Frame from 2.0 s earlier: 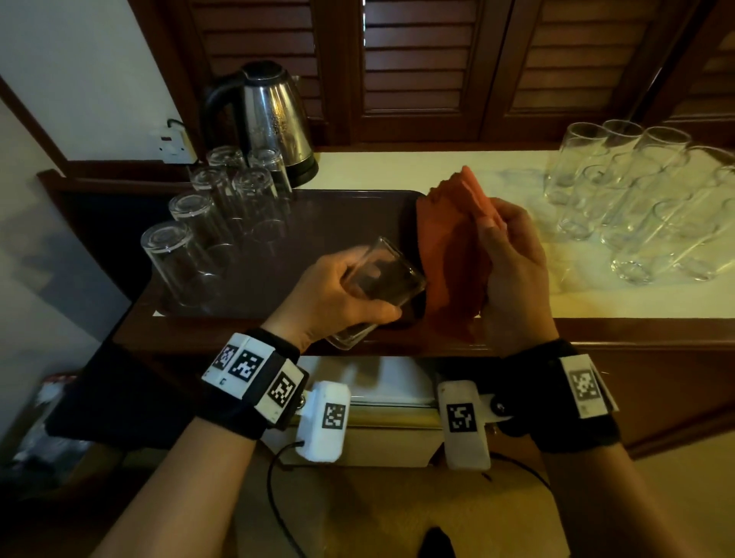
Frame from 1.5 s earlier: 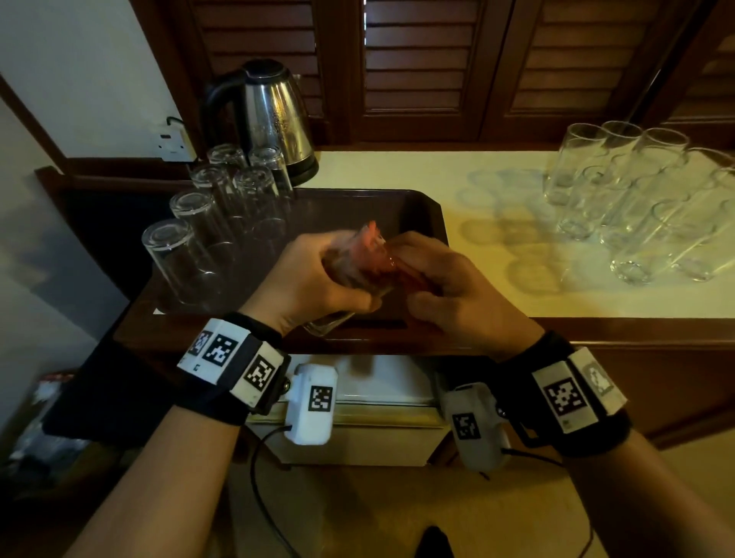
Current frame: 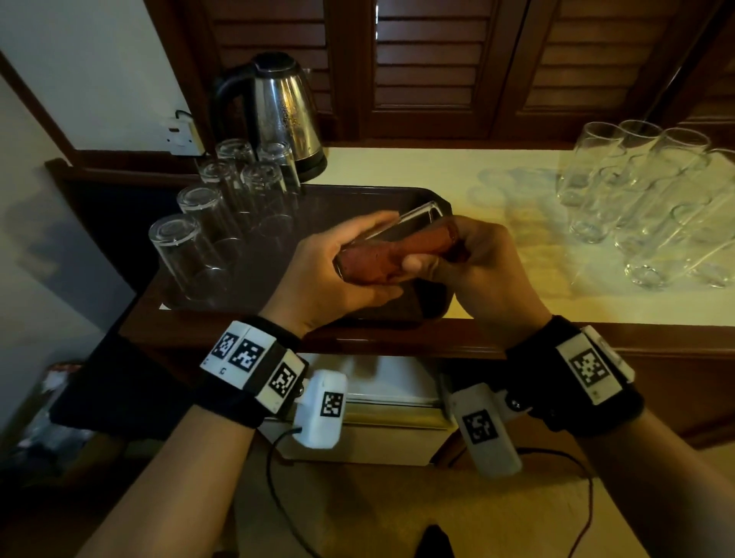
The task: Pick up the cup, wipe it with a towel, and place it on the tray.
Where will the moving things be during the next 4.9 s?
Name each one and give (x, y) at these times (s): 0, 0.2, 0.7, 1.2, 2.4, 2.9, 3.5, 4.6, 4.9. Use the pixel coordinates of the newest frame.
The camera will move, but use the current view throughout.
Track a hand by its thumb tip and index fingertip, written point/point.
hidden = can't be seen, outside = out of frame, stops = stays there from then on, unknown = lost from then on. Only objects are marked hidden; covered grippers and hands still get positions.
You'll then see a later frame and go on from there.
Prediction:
orange-red towel: (397, 253) (398, 234) (417, 249) (417, 250) (404, 234) (402, 256) (412, 237) (398, 249) (389, 252)
left hand: (401, 292)/(392, 210) (398, 275)/(385, 208) (407, 275)/(399, 245) (397, 265)/(389, 239) (390, 248)/(384, 225) (389, 259)/(390, 233) (405, 251)/(384, 219) (399, 276)/(380, 210) (396, 269)/(372, 219)
right hand: (406, 258)/(411, 237) (402, 242)/(418, 211) (416, 258)/(423, 239) (408, 264)/(413, 248) (402, 247)/(404, 228) (408, 258)/(406, 243) (408, 249)/(405, 224) (404, 250)/(404, 236) (399, 258)/(395, 248)

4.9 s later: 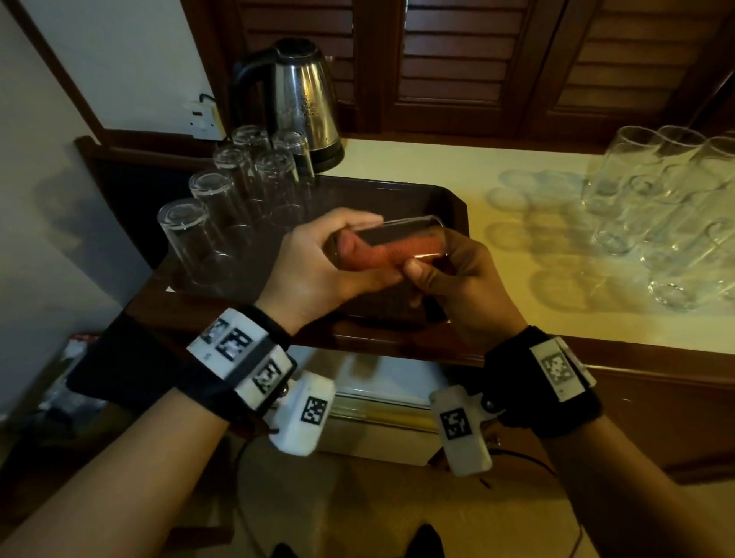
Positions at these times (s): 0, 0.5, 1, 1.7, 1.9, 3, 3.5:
clear drinking glass: (388, 245) (389, 252) (377, 254) (367, 233) (375, 238) (374, 231) (364, 231)
orange-red towel: (393, 252) (395, 259) (382, 258) (375, 238) (390, 244) (382, 234) (376, 232)
left hand: (398, 270)/(379, 216) (393, 286)/(383, 216) (387, 294)/(363, 229) (370, 264)/(356, 199) (377, 266)/(373, 226) (371, 261)/(362, 191) (365, 256)/(362, 190)
right hand: (403, 259)/(400, 248) (406, 268)/(402, 250) (395, 262)/(390, 244) (386, 249)/(381, 229) (394, 260)/(394, 236) (392, 242)/(390, 225) (392, 243)/(387, 228)

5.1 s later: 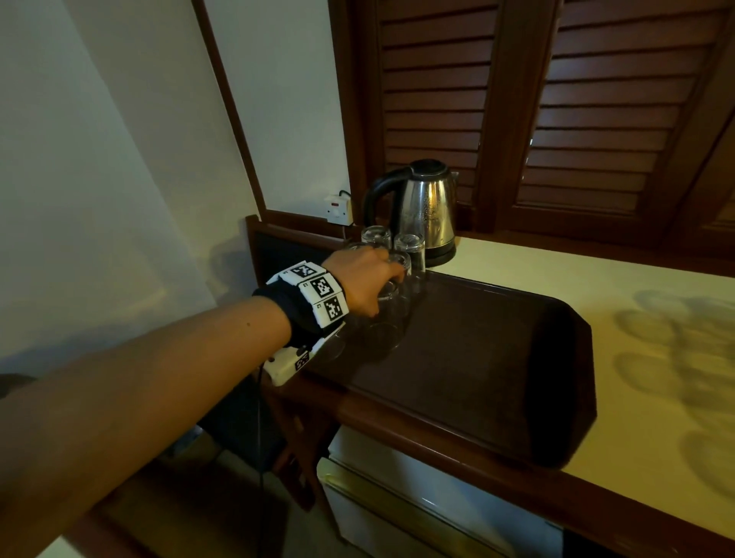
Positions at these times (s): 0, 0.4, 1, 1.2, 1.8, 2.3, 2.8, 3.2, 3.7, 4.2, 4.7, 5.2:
clear drinking glass: hidden hidden outside outside hidden hidden (604, 365) (536, 359) (570, 368) (607, 401) (611, 398) (609, 395)
orange-red towel: hidden hidden hidden hidden hidden hidden (681, 370) (589, 384) (612, 398) (626, 432) (621, 427) (625, 418)

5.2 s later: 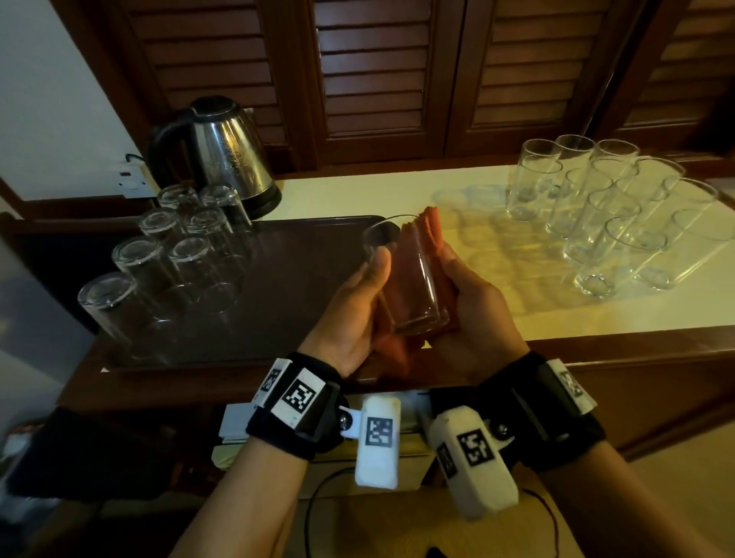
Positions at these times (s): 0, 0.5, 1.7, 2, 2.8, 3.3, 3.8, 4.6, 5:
clear drinking glass: (405, 275) (403, 279) (386, 281) (397, 280) (401, 280) (393, 280) (389, 277) (395, 282) (396, 281)
left hand: (388, 248)/(412, 249) (389, 256)/(408, 253) (398, 242)/(403, 246) (381, 252)/(387, 239) (387, 252)/(373, 240) (396, 256)/(377, 241) (416, 244)/(396, 239) (412, 255)/(383, 239) (394, 261)/(394, 252)
right hand: (440, 247)/(406, 237) (434, 255)/(406, 236) (412, 247)/(407, 213) (420, 252)/(412, 223) (427, 256)/(414, 224) (418, 253)/(414, 221) (417, 253)/(412, 221) (424, 252)/(419, 220) (420, 259)/(415, 222)

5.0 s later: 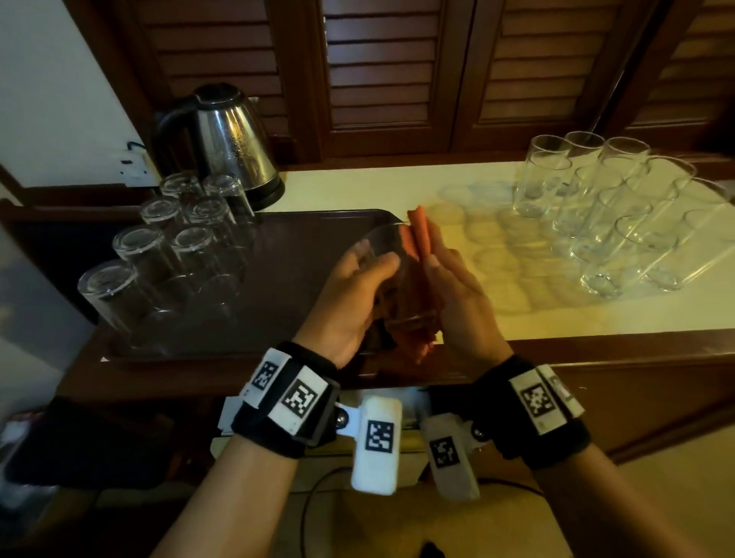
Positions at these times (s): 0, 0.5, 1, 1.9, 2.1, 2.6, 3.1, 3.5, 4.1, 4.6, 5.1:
clear drinking glass: (402, 276) (391, 279) (382, 264) (389, 272) (385, 268) (360, 290) (361, 312) (360, 315) (376, 313) (387, 272) (395, 273)
orange-red towel: (418, 284) (412, 286) (418, 309) (414, 302) (411, 298) (438, 292) (380, 256) (386, 303) (394, 314) (403, 284) (408, 285)
left hand: (401, 256)/(401, 247) (413, 256)/(422, 254) (377, 262)/(365, 241) (404, 291)/(374, 231) (401, 292)/(354, 224) (370, 263)/(373, 251) (387, 303)/(383, 280) (384, 318)/(385, 279) (403, 306)/(402, 288) (382, 298)/(387, 269) (385, 277)/(397, 268)
right hand: (427, 253)/(423, 216) (420, 256)/(414, 222) (434, 270)/(406, 262) (427, 269)/(408, 258) (426, 257)/(401, 253) (448, 258)/(431, 248) (403, 273)/(384, 266) (405, 339)/(365, 309) (390, 347)/(385, 302) (402, 299)/(395, 261) (408, 301)/(405, 254)

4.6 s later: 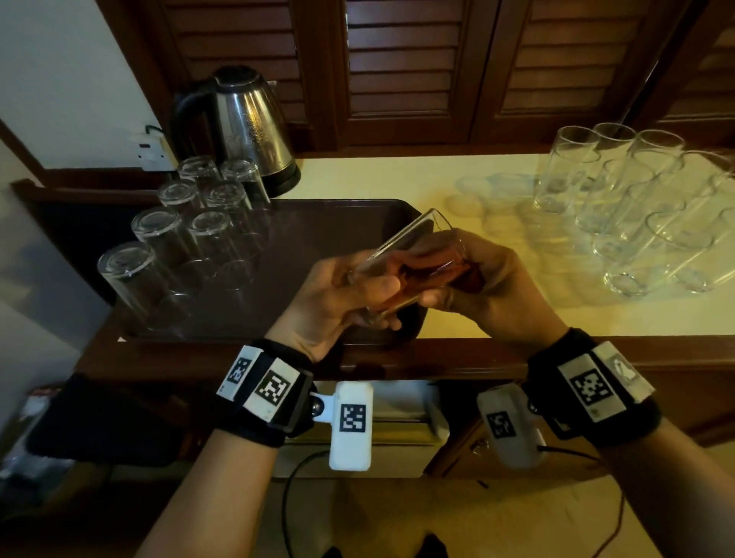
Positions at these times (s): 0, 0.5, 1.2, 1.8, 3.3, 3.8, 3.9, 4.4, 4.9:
clear drinking glass: (407, 262) (415, 263) (412, 271) (414, 262) (391, 274) (392, 276) (391, 270) (390, 276) (389, 282)
orange-red towel: (423, 275) (428, 276) (418, 278) (430, 271) (397, 282) (398, 284) (402, 280) (403, 285) (394, 286)
left hand: (402, 288)/(406, 260) (406, 267)/(417, 258) (421, 311)/(400, 238) (418, 284)/(406, 256) (394, 305)/(380, 247) (402, 318)/(382, 246) (393, 299)/(383, 259) (387, 286)/(384, 273) (388, 306)/(374, 256)
right hand: (422, 290)/(415, 251) (428, 292)/(425, 244) (417, 292)/(428, 271) (428, 297)/(422, 263) (402, 298)/(404, 276) (404, 288)/(409, 279) (410, 290)/(410, 271) (403, 301)/(402, 275) (392, 305)/(404, 287)

